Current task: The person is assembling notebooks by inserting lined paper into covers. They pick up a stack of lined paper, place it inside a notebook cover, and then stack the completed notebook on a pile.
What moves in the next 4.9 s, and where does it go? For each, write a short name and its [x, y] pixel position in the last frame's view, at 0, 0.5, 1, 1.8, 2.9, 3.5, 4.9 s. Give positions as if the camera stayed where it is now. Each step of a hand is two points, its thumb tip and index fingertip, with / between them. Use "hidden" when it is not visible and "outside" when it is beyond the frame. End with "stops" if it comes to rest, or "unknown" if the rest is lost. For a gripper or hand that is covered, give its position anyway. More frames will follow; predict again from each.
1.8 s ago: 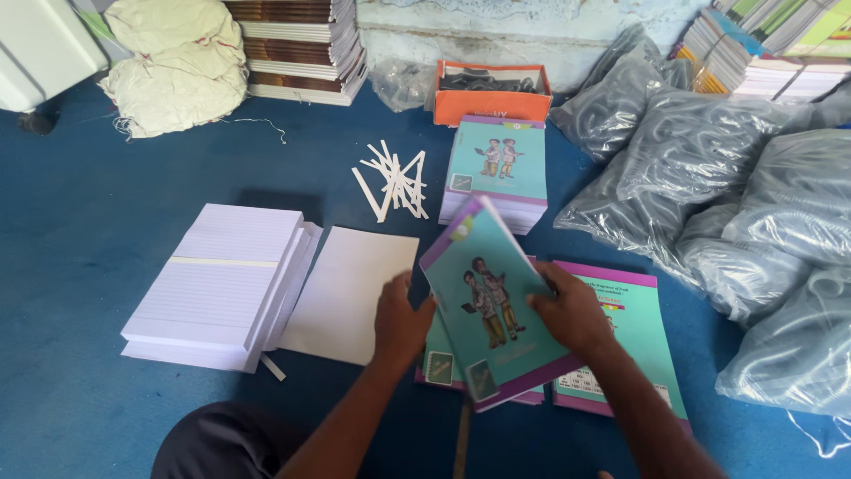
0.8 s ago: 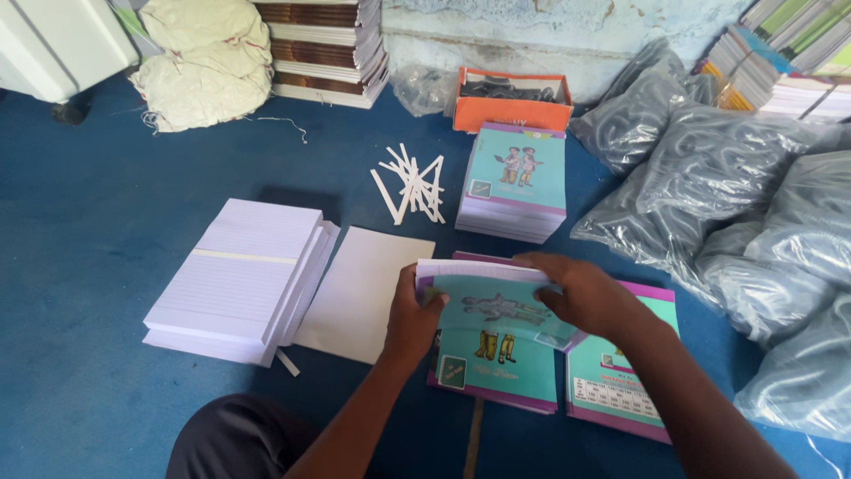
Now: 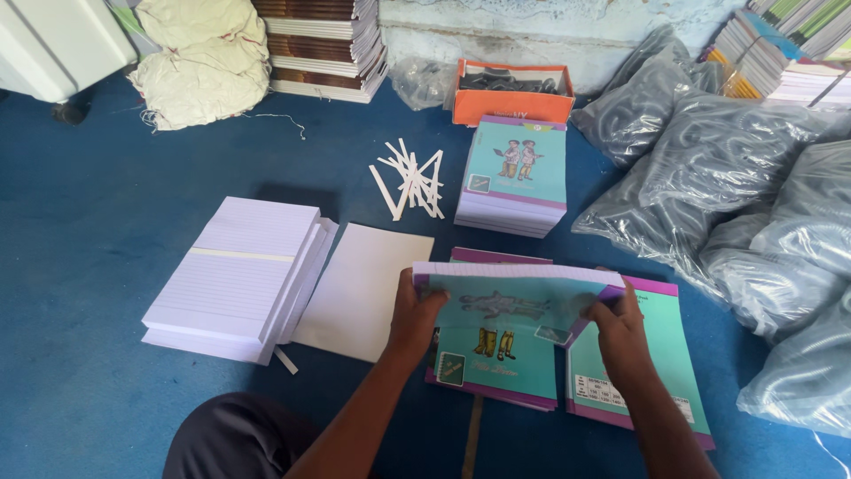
teal and purple covered notebook: [512, 298] [509, 297] [515, 296] [505, 299] [509, 301] [527, 268] [526, 291]
left hand: [443, 292]/[434, 274] [443, 293]/[434, 277] [450, 296]/[436, 278] [453, 296]/[443, 277] [451, 299]/[438, 282] [467, 288]/[427, 263] [480, 296]/[465, 278]
right hand: [587, 305]/[597, 277] [583, 307]/[582, 294] [586, 308]/[584, 294] [552, 294]/[551, 244] [498, 300]/[499, 280] [547, 264]/[547, 244] [549, 304]/[567, 285]

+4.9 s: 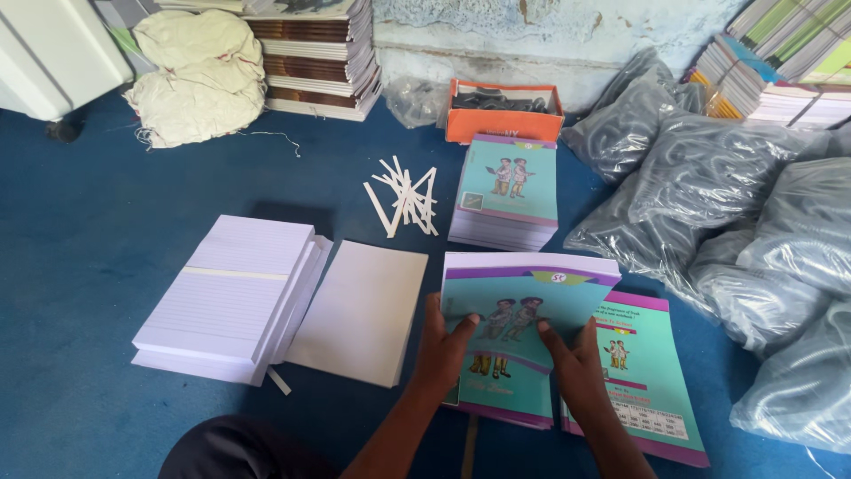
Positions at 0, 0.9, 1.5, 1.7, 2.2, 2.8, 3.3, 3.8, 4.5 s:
teal and purple covered notebook: [519, 311] [519, 311] [516, 311] [521, 310] [516, 313] [514, 312] [513, 312] [511, 308] [513, 256]
left hand: [473, 317]/[459, 298] [471, 318]/[463, 307] [467, 319]/[457, 304] [466, 318]/[458, 301] [468, 325]/[458, 304] [466, 324]/[451, 303] [465, 323]/[452, 307] [464, 320]/[453, 308] [475, 249]/[473, 244]
right hand: [542, 324]/[559, 305] [540, 327]/[555, 313] [541, 329]/[554, 312] [541, 327]/[553, 310] [541, 330]/[559, 309] [553, 335]/[555, 314] [560, 344]/[557, 327] [557, 344]/[557, 325] [576, 277]/[567, 267]

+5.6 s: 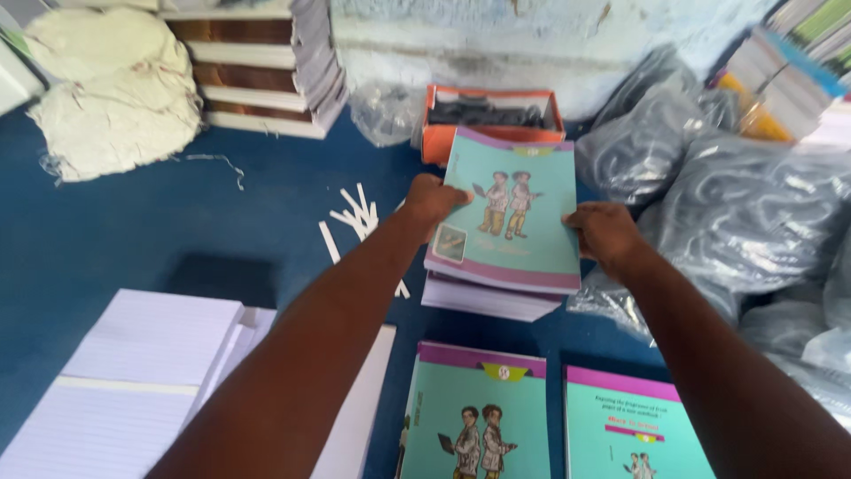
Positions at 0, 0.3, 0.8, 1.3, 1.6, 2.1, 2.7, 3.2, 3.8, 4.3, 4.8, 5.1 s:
teal and purple covered notebook: [509, 209] [506, 214] [504, 221] [503, 219] [502, 217] [505, 221] stops
left hand: [470, 197]/[467, 195] [468, 205]/[464, 205] [469, 209]/[464, 208] [468, 209]/[461, 205] [470, 208]/[463, 204] [470, 213]/[457, 210] [469, 214]/[453, 214] [478, 207]/[468, 214] [460, 195]/[443, 213] [419, 227]/[395, 253] [407, 368]/[395, 356] [399, 472]/[391, 443]
right hand: [565, 217]/[562, 217] [560, 223]/[555, 225] [554, 231]/[549, 235] [552, 232]/[554, 233] [545, 236]/[556, 239] [544, 237]/[555, 243] [543, 237]/[553, 243] [538, 230]/[554, 246] [569, 221]/[564, 243] [594, 244]/[589, 250] [604, 377]/[587, 370] [563, 478]/[548, 465]

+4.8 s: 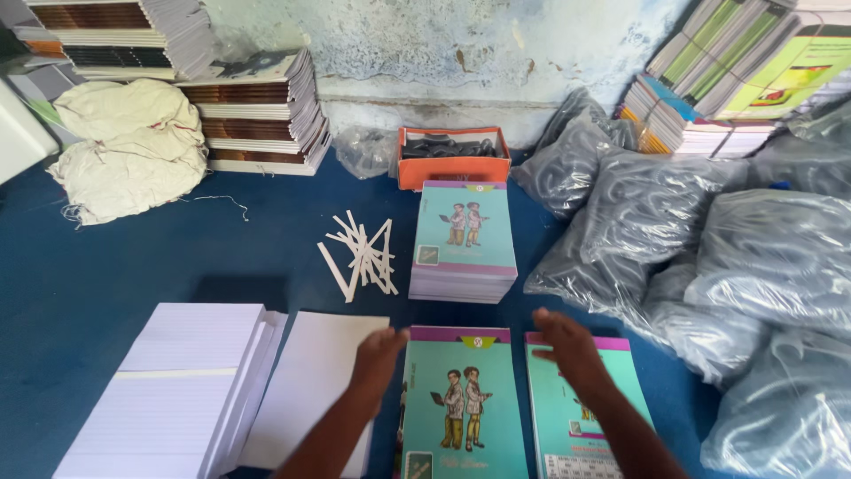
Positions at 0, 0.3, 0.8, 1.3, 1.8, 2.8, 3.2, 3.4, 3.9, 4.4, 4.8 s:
left hand: [404, 336]/[393, 334] [405, 415]/[396, 401] [415, 473]/[406, 440] outside/[410, 450] outside/[409, 452] outside/[405, 446] outside/[405, 448] outside/[406, 447] outside/[405, 446] outside/[403, 446] [353, 419]/[353, 400]
right hand: [544, 313]/[537, 319] [526, 391]/[517, 394] [495, 473]/[498, 449] outside/[494, 476] outside/[489, 470] outside/[486, 469] [498, 477]/[528, 461] outside/[529, 475] outside outside/[528, 477] [498, 465]/[520, 439]

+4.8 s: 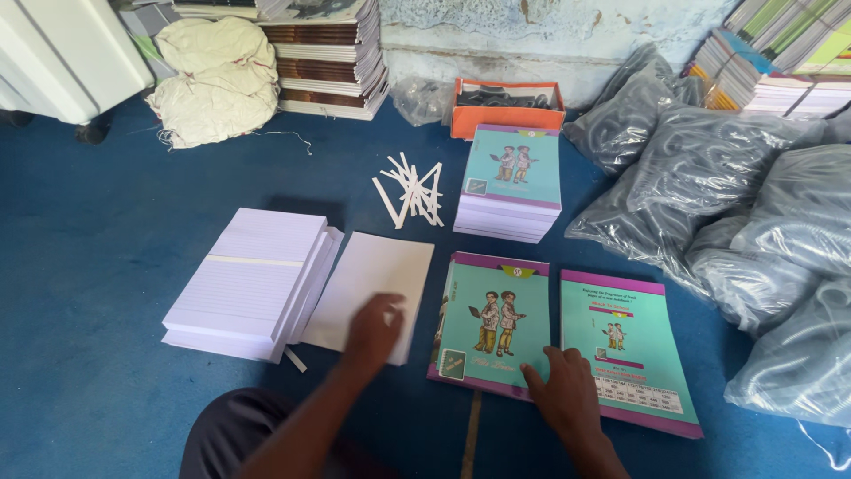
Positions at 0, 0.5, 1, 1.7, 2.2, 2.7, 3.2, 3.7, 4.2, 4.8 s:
thin white paper strip: [255, 261] [255, 261] [261, 262] [281, 265] [393, 246] [431, 296] [416, 316] [431, 256] [413, 203] [419, 208]
left hand: [400, 312]/[401, 299] [311, 290]/[298, 247] [307, 296]/[312, 263] [324, 297]/[318, 262] [394, 287]/[393, 244] [373, 291]/[377, 274] [369, 291]/[380, 278] [356, 282]/[341, 269] [360, 285]/[352, 281] [338, 281]/[343, 274]
right hand: [525, 368]/[548, 352] [524, 366]/[543, 350] [524, 368]/[542, 352] [525, 370]/[542, 353] [528, 364]/[541, 347] [487, 341]/[498, 315] [458, 348]/[452, 348] [456, 287]/[454, 286] [417, 231]/[425, 212] [437, 289]/[442, 275]

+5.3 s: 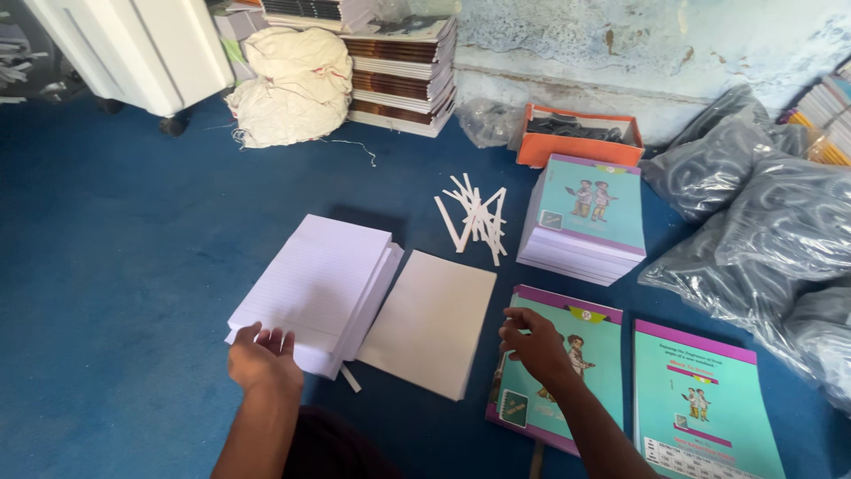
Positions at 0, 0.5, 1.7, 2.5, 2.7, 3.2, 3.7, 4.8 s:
bundle of lined paper: [314, 279] [315, 278] [312, 280] [310, 270] [343, 266] [459, 311] [534, 386] [568, 380]
left hand: [256, 325]/[257, 326] [273, 329]/[270, 346] [289, 315]/[290, 325] [288, 310]/[288, 305] [304, 300]/[304, 290] [401, 304]/[407, 287] [481, 334]/[505, 322] [480, 339]/[510, 364]
right hand: [505, 329]/[506, 312] [405, 344]/[398, 310] [363, 379]/[342, 336] [393, 350]/[382, 314] [428, 333]/[425, 304] [533, 325]/[564, 288] [569, 361]/[557, 329] [609, 392]/[602, 388]

